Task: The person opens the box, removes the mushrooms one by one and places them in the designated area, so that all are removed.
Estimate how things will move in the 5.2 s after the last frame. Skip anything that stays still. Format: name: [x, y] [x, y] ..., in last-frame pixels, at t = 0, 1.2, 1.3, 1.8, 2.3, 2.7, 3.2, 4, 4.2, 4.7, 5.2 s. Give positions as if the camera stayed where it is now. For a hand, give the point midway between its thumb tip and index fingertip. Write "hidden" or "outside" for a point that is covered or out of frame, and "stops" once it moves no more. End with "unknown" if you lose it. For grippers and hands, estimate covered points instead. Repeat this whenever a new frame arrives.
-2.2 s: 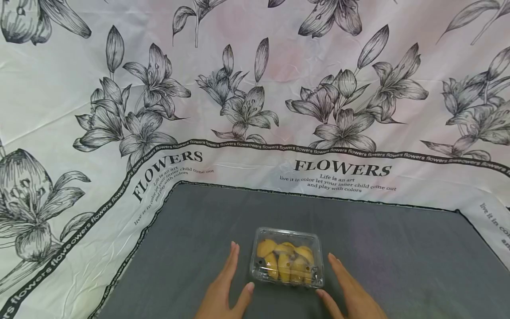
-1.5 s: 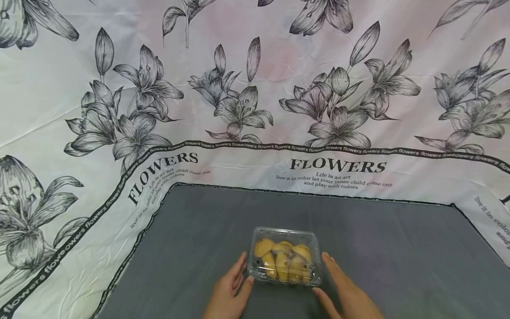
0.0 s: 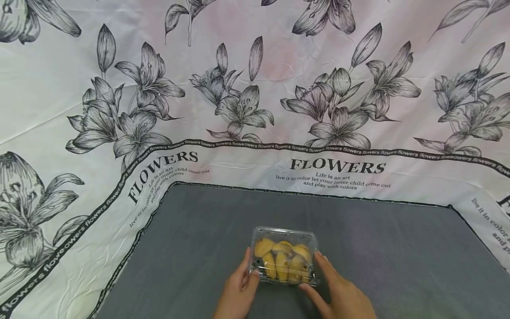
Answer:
clear plastic clamshell box: [284, 257] [285, 255] [284, 256] [285, 254] [286, 254] [286, 253] [287, 249] [288, 244] stops
right hand: [311, 267] [311, 266] [310, 265] [313, 258] [316, 245] [320, 231] [323, 217] [322, 204] [321, 203] [319, 208] [318, 210]

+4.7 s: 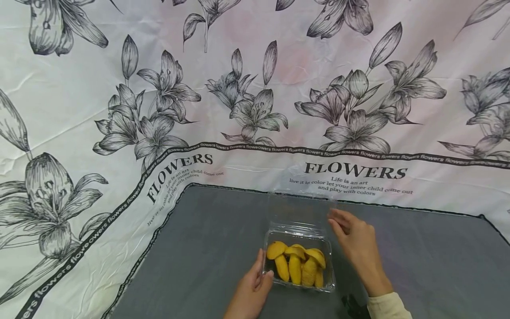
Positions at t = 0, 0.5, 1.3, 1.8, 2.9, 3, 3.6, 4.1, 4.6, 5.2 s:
right hand: [333, 213] [332, 215] [332, 215] [331, 217] [328, 222] [328, 222] [333, 219] [325, 229] [317, 253] [319, 250]

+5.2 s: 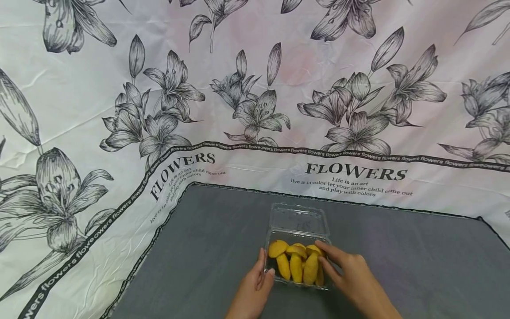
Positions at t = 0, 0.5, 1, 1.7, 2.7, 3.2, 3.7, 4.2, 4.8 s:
yellow mushroom: [312, 264] [325, 256] [345, 247] [349, 242] stops
right hand: [320, 249] [331, 240] [350, 228] [354, 223] [349, 230] [348, 227] [332, 220] [316, 228] [298, 245]

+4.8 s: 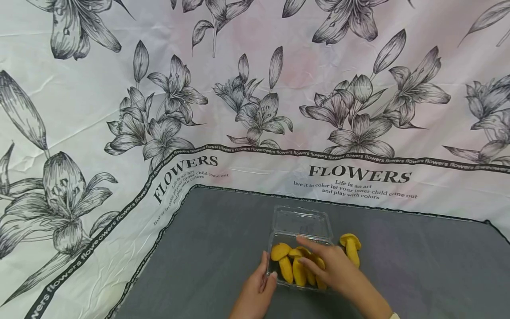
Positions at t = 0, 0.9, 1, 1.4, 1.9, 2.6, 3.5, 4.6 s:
yellow mushroom: [298, 267] [302, 265] [305, 264] [313, 256] [338, 245] [371, 245] [377, 253] [374, 255]
right hand: [301, 247] [304, 246] [307, 245] [316, 237] [342, 227] [377, 228] [380, 236] [377, 237]

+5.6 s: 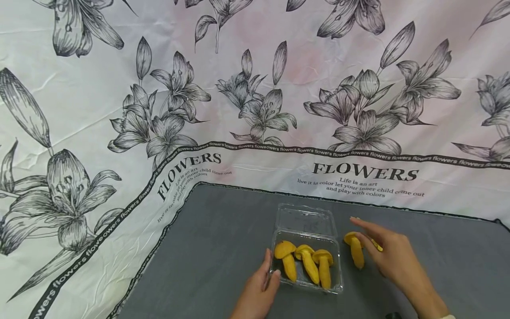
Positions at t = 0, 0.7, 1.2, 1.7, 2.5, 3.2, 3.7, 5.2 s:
yellow mushroom: [287, 260] [287, 260] [287, 260] [287, 260] [286, 260] [289, 256] [300, 252] [370, 247]
right hand: [355, 226] [320, 233] [301, 238] [289, 244] [288, 246] [290, 242] [304, 236] [375, 234]

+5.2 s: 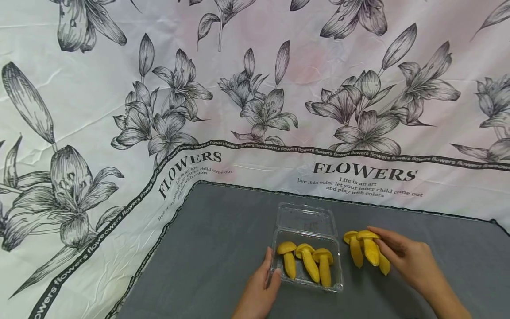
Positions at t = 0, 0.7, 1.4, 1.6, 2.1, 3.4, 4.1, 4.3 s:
yellow mushroom: [370, 246] [394, 248] [409, 253] [410, 255] [410, 255] [409, 261] stops
right hand: [375, 233] [400, 236] [416, 242] [417, 243] [416, 243] [411, 246] [416, 237] [400, 230]

